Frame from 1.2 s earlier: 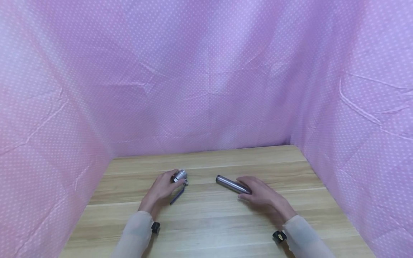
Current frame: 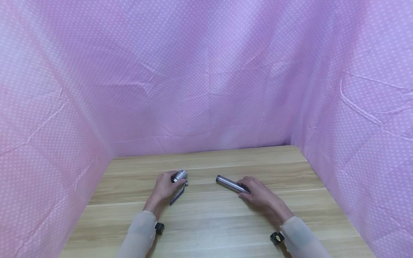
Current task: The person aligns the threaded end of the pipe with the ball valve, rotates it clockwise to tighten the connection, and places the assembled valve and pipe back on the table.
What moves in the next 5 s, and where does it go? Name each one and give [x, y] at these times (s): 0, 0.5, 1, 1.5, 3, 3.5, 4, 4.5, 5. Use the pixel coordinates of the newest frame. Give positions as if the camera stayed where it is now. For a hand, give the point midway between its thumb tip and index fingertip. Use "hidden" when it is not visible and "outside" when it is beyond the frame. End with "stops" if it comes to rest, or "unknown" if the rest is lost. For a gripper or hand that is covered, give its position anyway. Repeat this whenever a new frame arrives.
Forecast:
steel ball valve with blue handle: [180, 177] [180, 177] [177, 174] [182, 173] [194, 180] [195, 181] [196, 182] stops
threaded steel pipe: [234, 186] [233, 186] [233, 181] [235, 175] [243, 175] [241, 176] [239, 177] stops
left hand: [181, 177] [180, 178] [177, 173] [182, 172] [194, 182] [195, 183] [196, 184] [197, 186] [198, 188]
right hand: [237, 192] [238, 190] [240, 183] [243, 177] [258, 179] [256, 180] stops

